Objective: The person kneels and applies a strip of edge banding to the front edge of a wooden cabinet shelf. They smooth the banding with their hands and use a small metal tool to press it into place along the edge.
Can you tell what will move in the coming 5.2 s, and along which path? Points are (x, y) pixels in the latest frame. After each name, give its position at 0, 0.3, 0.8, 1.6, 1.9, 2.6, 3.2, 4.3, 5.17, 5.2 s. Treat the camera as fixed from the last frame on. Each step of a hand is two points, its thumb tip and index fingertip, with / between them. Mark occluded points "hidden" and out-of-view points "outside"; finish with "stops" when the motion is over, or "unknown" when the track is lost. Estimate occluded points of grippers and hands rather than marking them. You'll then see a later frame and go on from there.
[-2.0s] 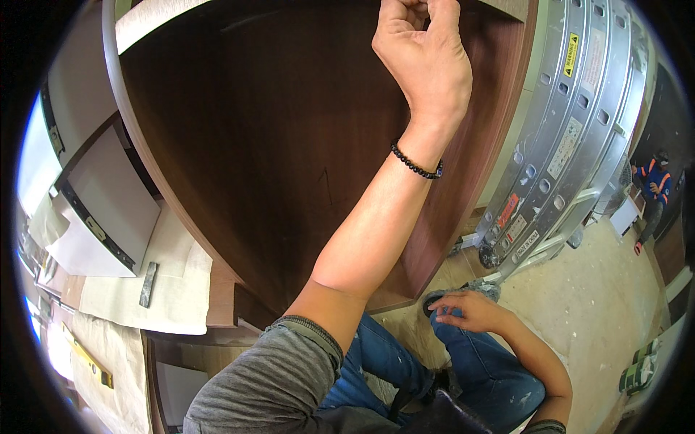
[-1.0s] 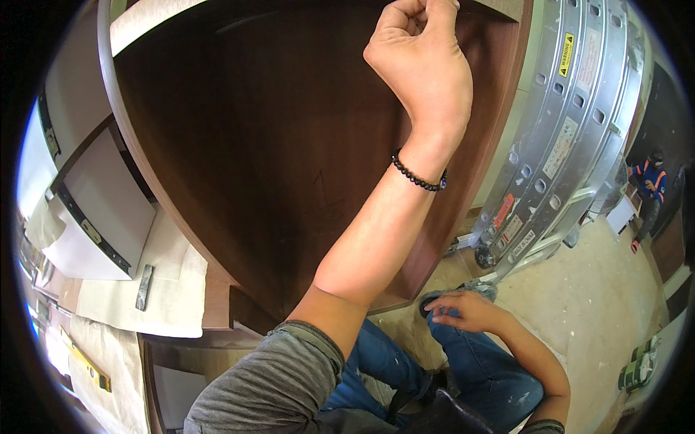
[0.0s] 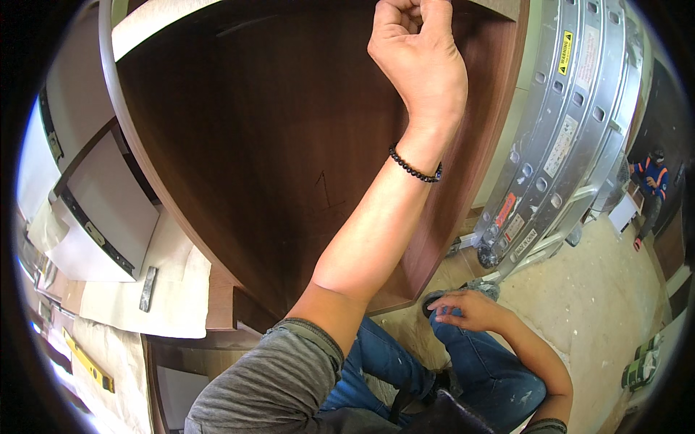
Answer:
left hand: outside outside/(426, 2) (431, 24)/(444, 35) outside outside outside/(443, 3) (447, 204)/(437, 207) (434, 196)/(436, 201) (461, 169)/(476, 167) (463, 172)/(478, 170)
right hand: (438, 320)/(432, 309) (438, 321)/(432, 309) (443, 324)/(436, 313) (453, 329)/(449, 320) (452, 328)/(448, 319) (451, 328)/(447, 318) (497, 307)/(492, 294) (422, 381)/(432, 370) outside outside

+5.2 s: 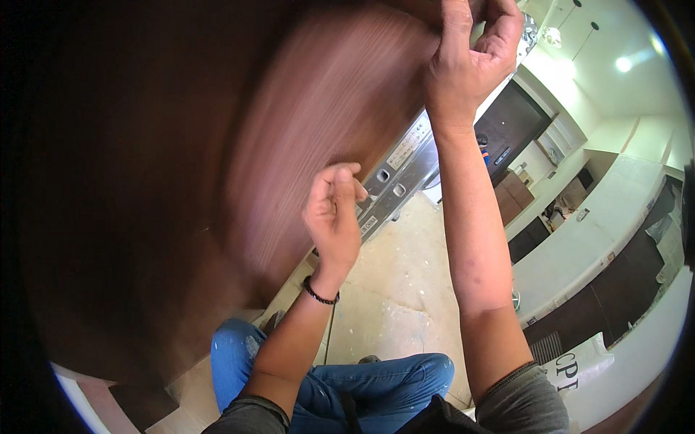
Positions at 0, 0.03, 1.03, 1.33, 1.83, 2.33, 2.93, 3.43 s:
left hand: (346, 173)/(357, 170) (348, 176)/(360, 173) (336, 185)/(347, 181) (336, 185)/(346, 181) (334, 185)/(346, 182) (333, 185)/(344, 183) (399, 78)/(392, 53) (455, 5)/(446, 3)
right hand: outside outside (466, 4)/outside (465, 5)/outside (461, 5)/outside outside (477, 6)/outside (472, 1)/outside

